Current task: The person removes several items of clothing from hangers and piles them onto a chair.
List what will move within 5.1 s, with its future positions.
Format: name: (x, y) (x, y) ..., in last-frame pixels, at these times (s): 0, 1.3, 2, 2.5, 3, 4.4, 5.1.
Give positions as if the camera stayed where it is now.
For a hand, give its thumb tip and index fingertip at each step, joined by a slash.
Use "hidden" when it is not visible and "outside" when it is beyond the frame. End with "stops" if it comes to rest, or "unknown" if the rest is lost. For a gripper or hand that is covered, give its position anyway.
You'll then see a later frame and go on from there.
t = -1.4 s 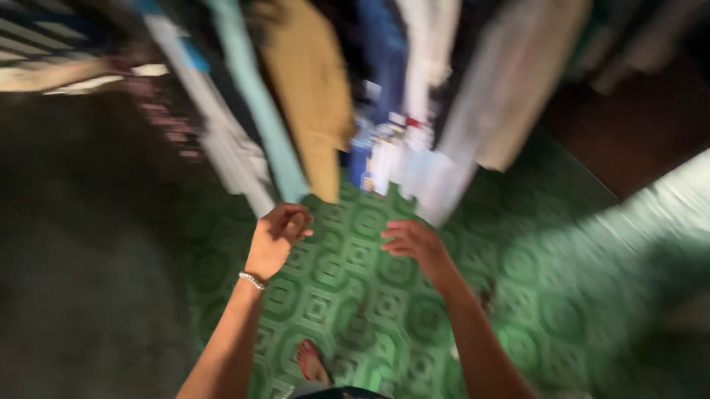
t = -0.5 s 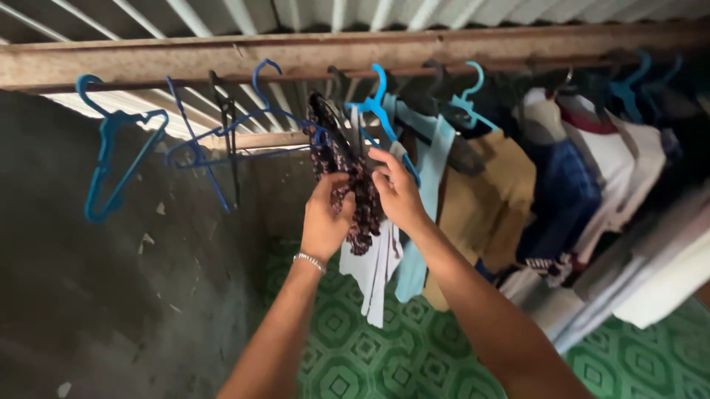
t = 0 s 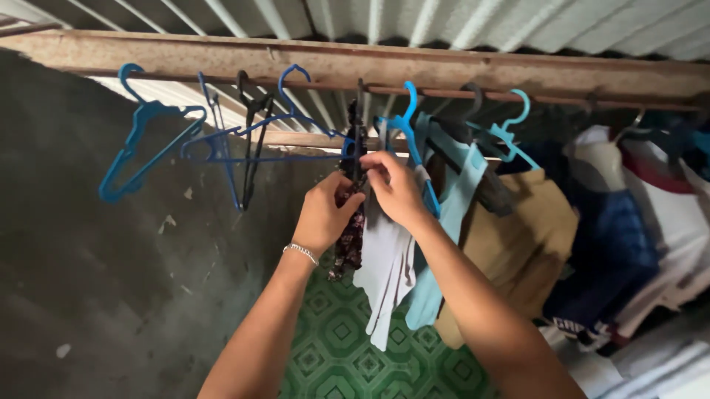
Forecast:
dark floral garment: (349, 222) (367, 227) (410, 337) outside outside hidden hidden
left hand: (362, 196)/(348, 186) (341, 220)/(339, 211) (368, 291)/(368, 283) outside outside outside outside
right hand: (369, 173)/(362, 160) (401, 147)/(402, 148) (433, 296)/(421, 294) outside unknown

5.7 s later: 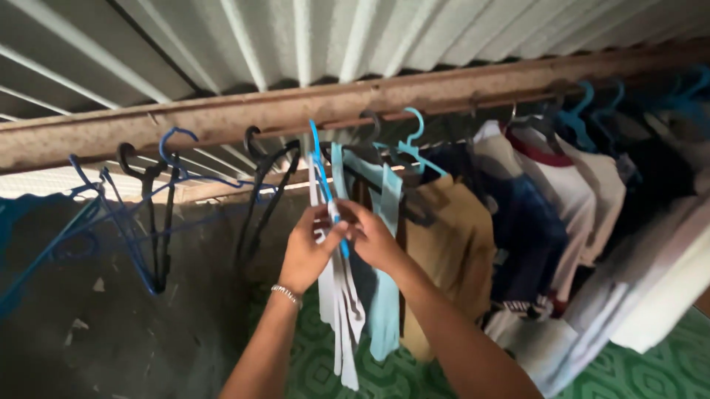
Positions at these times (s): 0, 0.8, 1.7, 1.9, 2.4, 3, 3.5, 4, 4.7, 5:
white tank top: (338, 283) (340, 294) (326, 349) (318, 361) (326, 321) (348, 301) (327, 345) (399, 359) outside outside
left hand: (342, 224)/(327, 205) (332, 234)/(328, 234) (324, 328)/(313, 293) (347, 264)/(296, 229) (347, 234)/(329, 216) (337, 228)/(335, 232) (314, 295)/(312, 265) (427, 331)/(420, 303) (587, 315)/(581, 296) (580, 364)/(588, 344)
right hand: (343, 226)/(336, 201) (334, 211)/(335, 212) (323, 221)/(320, 194) (312, 210)/(308, 200) (324, 186)/(322, 194) (332, 181)/(331, 184) (363, 224)/(361, 223) (427, 309)/(416, 295) outside outside

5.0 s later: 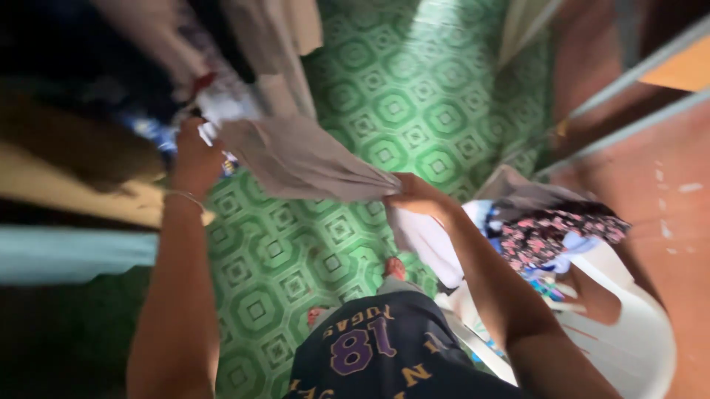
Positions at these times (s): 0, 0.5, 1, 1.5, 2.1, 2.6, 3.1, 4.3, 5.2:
white tank top: (322, 166) (503, 215) (611, 266) (570, 265) (566, 276) (599, 246) (560, 249) hidden hidden
light blue tank top: (72, 253) (72, 253) (72, 253) (72, 253) (72, 253) (72, 253) (72, 253) (72, 253) outside
left hand: (217, 142)/(202, 120) (508, 210)/(512, 212) (591, 247)/(599, 227) (534, 200)/(537, 194) (543, 127)/(548, 127) (542, 148)/(545, 150) (549, 156)/(553, 157) outside outside
right hand: (386, 205)/(376, 187) (567, 222)/(562, 215) (654, 291)/(636, 275) (554, 248)/(569, 255) (584, 264)/(591, 300) (605, 247)/(604, 261) (573, 269)/(563, 274) outside outside

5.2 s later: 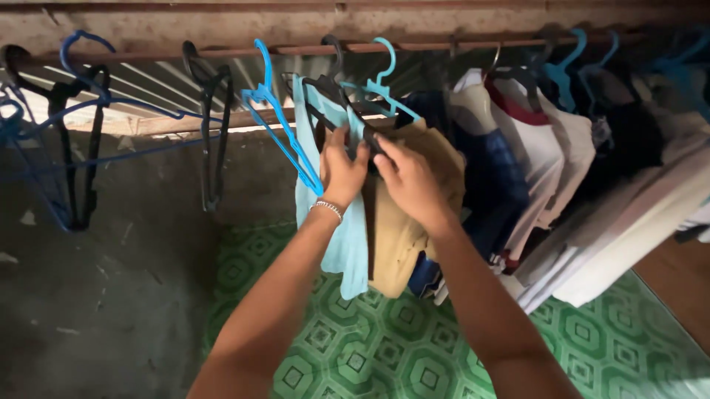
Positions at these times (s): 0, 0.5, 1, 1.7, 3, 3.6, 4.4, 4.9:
light blue tank top: (338, 216) (346, 227) (328, 269) (316, 255) (316, 227) (321, 237) (343, 274) (464, 262)
left hand: (362, 140)/(347, 123) (368, 175)/(363, 155) (311, 219)/(306, 199) (288, 216)/(284, 205) (311, 168)/(302, 124) (319, 140)/(307, 170) (382, 226)/(360, 195) (492, 201)/(477, 210)
right hand: (378, 158)/(377, 135) (353, 194)/(356, 175) (356, 140)/(353, 136) (320, 136)/(310, 130) (366, 149)/(368, 140) (372, 146)/(363, 140) (381, 208)/(371, 210) (425, 322)/(413, 313)

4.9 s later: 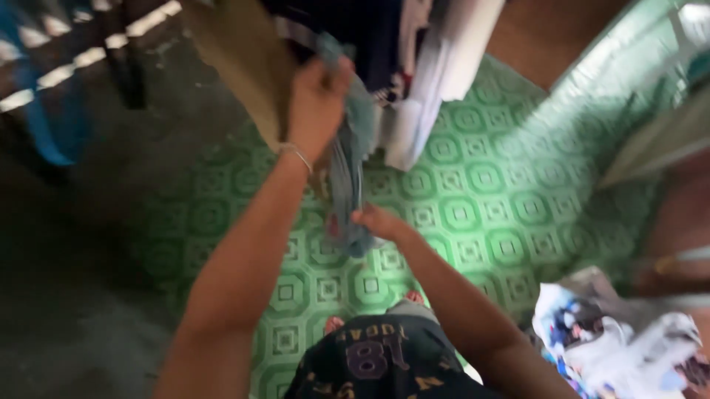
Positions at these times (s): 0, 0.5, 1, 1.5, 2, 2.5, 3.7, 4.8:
light blue tank top: (349, 150) (397, 234) (521, 327) outside outside stops
tan T-shirt: (250, 72) (250, 72) (250, 72) (250, 72) (250, 72) (250, 72) (103, 142) (90, 143)
left hand: (349, 63)/(341, 80) (380, 229)/(376, 181) (484, 327)/(484, 315) (532, 360)/(555, 340) (463, 218)/(466, 218) (98, 119)/(104, 109) outside outside
right hand: (356, 206)/(345, 202) (415, 260)/(413, 240) (588, 338)/(585, 327) outside (476, 241)/(472, 242) (200, 127)/(196, 123) outside outside

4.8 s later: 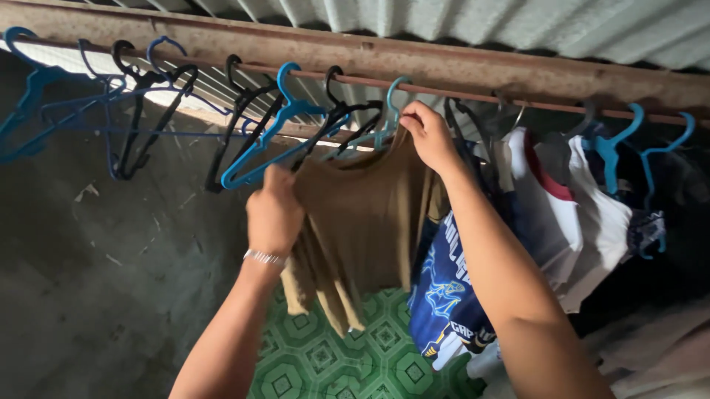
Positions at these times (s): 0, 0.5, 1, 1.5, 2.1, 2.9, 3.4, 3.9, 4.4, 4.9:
tan T-shirt: (361, 227) (370, 220) (380, 222) (379, 227) (371, 244) outside outside outside outside outside
left hand: (286, 181)/(287, 177) (306, 221)/(306, 215) (355, 174)/(344, 169) (368, 119)/(374, 126) (377, 160)/(356, 140) outside/(504, 398) outside outside outside outside
right hand: (400, 118)/(403, 116) (423, 116)/(422, 120) (448, 123)/(448, 132) (444, 134)/(443, 136) (452, 191)/(447, 190) (500, 385)/(479, 370) outside unknown

